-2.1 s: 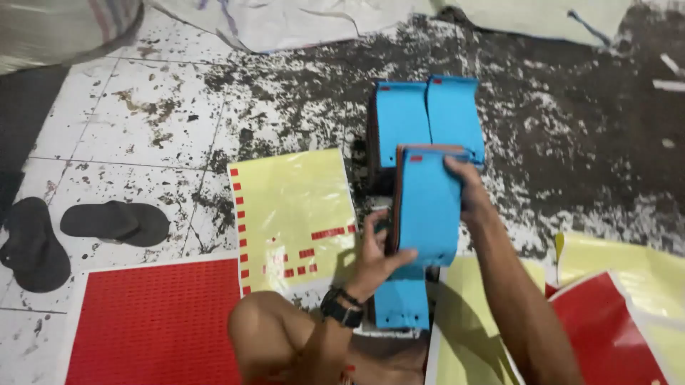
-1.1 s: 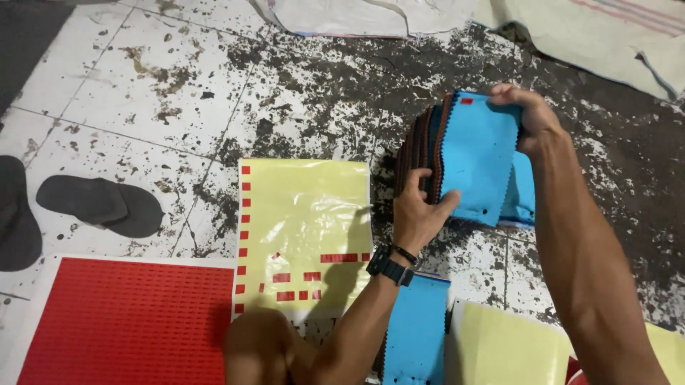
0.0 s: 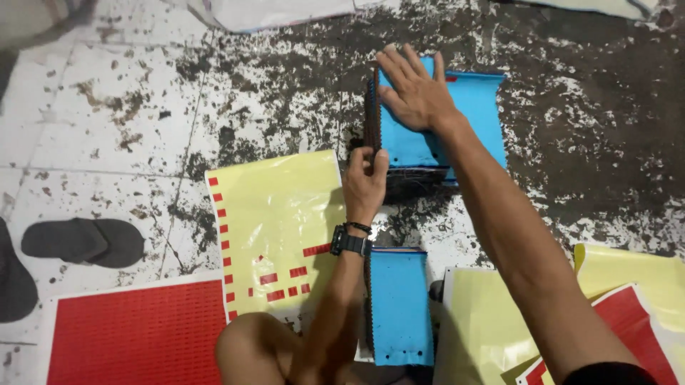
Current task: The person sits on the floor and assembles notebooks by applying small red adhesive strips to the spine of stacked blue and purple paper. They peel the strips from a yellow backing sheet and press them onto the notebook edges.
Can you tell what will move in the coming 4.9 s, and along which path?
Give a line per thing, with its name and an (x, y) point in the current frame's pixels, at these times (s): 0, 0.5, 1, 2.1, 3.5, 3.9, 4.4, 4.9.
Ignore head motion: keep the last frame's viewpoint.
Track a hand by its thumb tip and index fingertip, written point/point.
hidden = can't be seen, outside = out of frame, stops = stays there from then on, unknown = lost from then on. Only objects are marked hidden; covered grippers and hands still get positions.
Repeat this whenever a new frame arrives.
blue-topped fabric swatch stack: (410, 115) (407, 144) stops
red sticker sheet with small yellow gaps: (621, 337) (621, 337) (621, 337) (621, 337) outside outside outside outside
half-peeled yellow and red sticker sheet: (498, 326) (498, 326) (498, 326) (498, 326) (498, 326) (498, 326) (515, 350) (527, 344)
left hand: (384, 153)/(377, 157) (375, 155)/(370, 159) (368, 274)/(350, 254) (367, 277)/(360, 262) outside/(529, 377) outside/(530, 383) outside/(505, 367) outside
right hand: (379, 85)/(378, 53) (392, 74)/(397, 37) (404, 266)/(426, 244) (422, 299)/(430, 280) outside/(575, 374) outside outside outside

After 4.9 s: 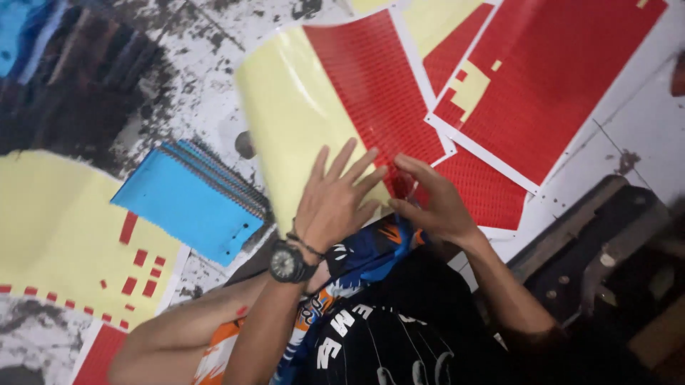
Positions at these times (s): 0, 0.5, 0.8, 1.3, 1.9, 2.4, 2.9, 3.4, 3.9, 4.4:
half-peeled yellow and red sticker sheet: (337, 112) (324, 106) (326, 112) (326, 114) (328, 114) (327, 114) (329, 114) (331, 113) (327, 114) (333, 113)
left hand: (378, 205)/(387, 169) (373, 197)/(371, 158) (376, 199)/(384, 184) (390, 197)/(383, 189) (374, 197)/(381, 171) (385, 192)/(365, 161) (375, 193)/(382, 152) (384, 192)/(350, 144) (372, 176)/(360, 125) (385, 185)/(347, 138)
right hand: (390, 206)/(396, 160) (379, 200)/(392, 186) (379, 197)/(391, 189) (388, 208)/(394, 188) (382, 196)/(387, 190) (384, 196)/(385, 185) (378, 190)/(385, 183) (381, 207)/(382, 184) (380, 186)/(382, 182) (379, 203)/(384, 178)

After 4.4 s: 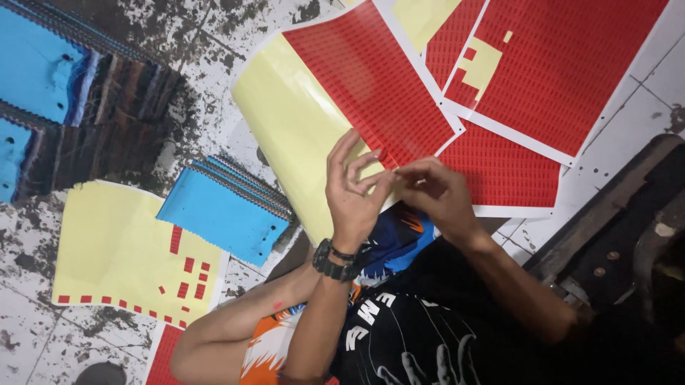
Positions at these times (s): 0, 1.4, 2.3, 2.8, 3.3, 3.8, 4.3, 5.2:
small red sticker: hidden hidden hidden (186, 258) (185, 247) (168, 204) (170, 208) (176, 204)
left hand: (396, 174)/(353, 133) (373, 172)/(339, 117) (278, 187)/(285, 160) (160, 276)/(185, 256) (148, 267)/(179, 251) (185, 200)/(149, 209) (159, 230)/(133, 235) (181, 226)/(174, 215)
right hand: (394, 193)/(396, 167) (382, 170)/(391, 157) (336, 182)/(337, 159) (202, 245)/(196, 244) (198, 234)/(195, 233) (170, 203)/(172, 201) (173, 207)/(174, 205) (191, 191)/(194, 186)

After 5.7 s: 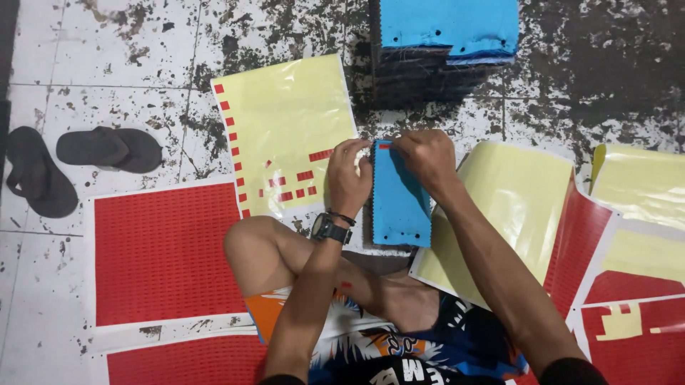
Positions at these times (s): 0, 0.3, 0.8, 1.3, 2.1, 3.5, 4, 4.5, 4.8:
left hand: (362, 162)/(371, 145) (354, 164)/(361, 142) (362, 166)/(373, 139) (365, 165)/(376, 137) (376, 160)/(375, 156) (364, 151)/(371, 133) (376, 160)/(374, 158) (369, 159)/(377, 147) (353, 157)/(360, 140)
right hand: (398, 144)/(397, 147) (397, 146)/(395, 144) (388, 172)/(387, 163) (386, 161)/(386, 158) (390, 151)/(388, 151) (393, 157)/(392, 155) (389, 150)/(389, 150) (391, 151)/(389, 135) (393, 141)/(395, 145)

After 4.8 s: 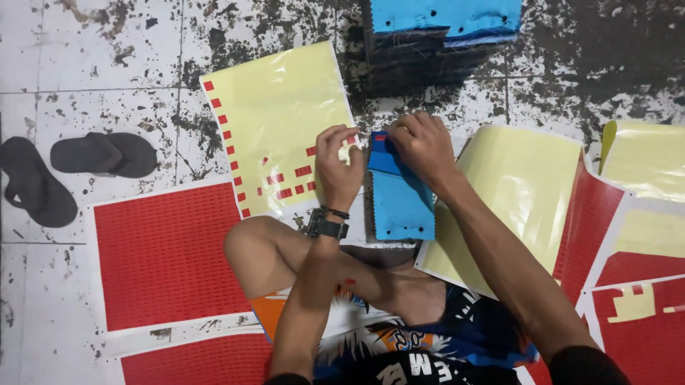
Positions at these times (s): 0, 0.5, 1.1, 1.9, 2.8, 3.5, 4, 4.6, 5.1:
small red sticker: hidden hidden (378, 153) (379, 141) (378, 137) hidden hidden hidden hidden
small red sticker: hidden hidden hidden hidden hidden hidden hidden (385, 151) (379, 138)
left hand: (350, 150)/(357, 132) (344, 149)/(348, 131) (359, 145)/(363, 123) (372, 151)/(372, 148) (362, 147)/(368, 136) (370, 120)/(382, 111) (379, 121)/(385, 112) (356, 134)/(355, 125) (375, 153)/(371, 144)
right hand: (391, 131)/(394, 135) (395, 137)/(400, 143) (389, 153)/(384, 153) (387, 145)/(387, 146) (392, 135)/(393, 138) (384, 169)/(381, 166) (382, 168)/(379, 166) (395, 154)/(392, 155) (388, 140)/(390, 143)

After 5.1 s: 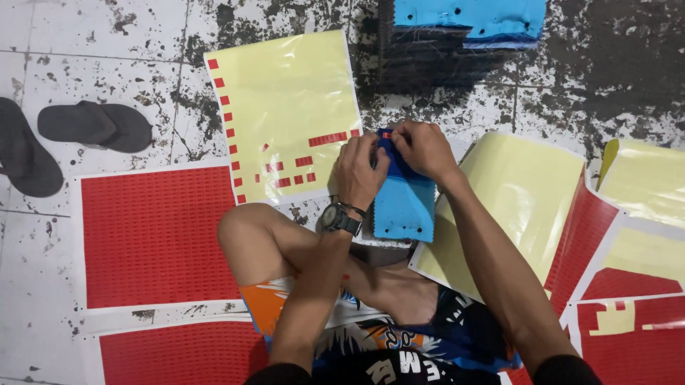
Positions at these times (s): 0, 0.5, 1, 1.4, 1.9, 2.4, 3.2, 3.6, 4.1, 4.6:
small red sticker: hidden hidden hidden (381, 165) (386, 135) hidden hidden hidden hidden hidden
left hand: (381, 150)/(378, 140) (380, 147)/(385, 135) (357, 109)/(374, 98) (362, 107)/(390, 100) (379, 149)/(376, 145) (377, 151)/(384, 141) (374, 137)/(390, 138) (377, 130)/(383, 138) (378, 123)/(393, 139) (388, 158)/(392, 146)
right hand: (393, 137)/(395, 141) (403, 135)/(400, 127) (391, 173)/(389, 159) (386, 168)/(383, 164) (396, 137)/(396, 138) (395, 135)/(400, 132) (401, 154)/(406, 150) (402, 161)/(398, 132) (417, 181)/(408, 159) (395, 252)/(400, 229)

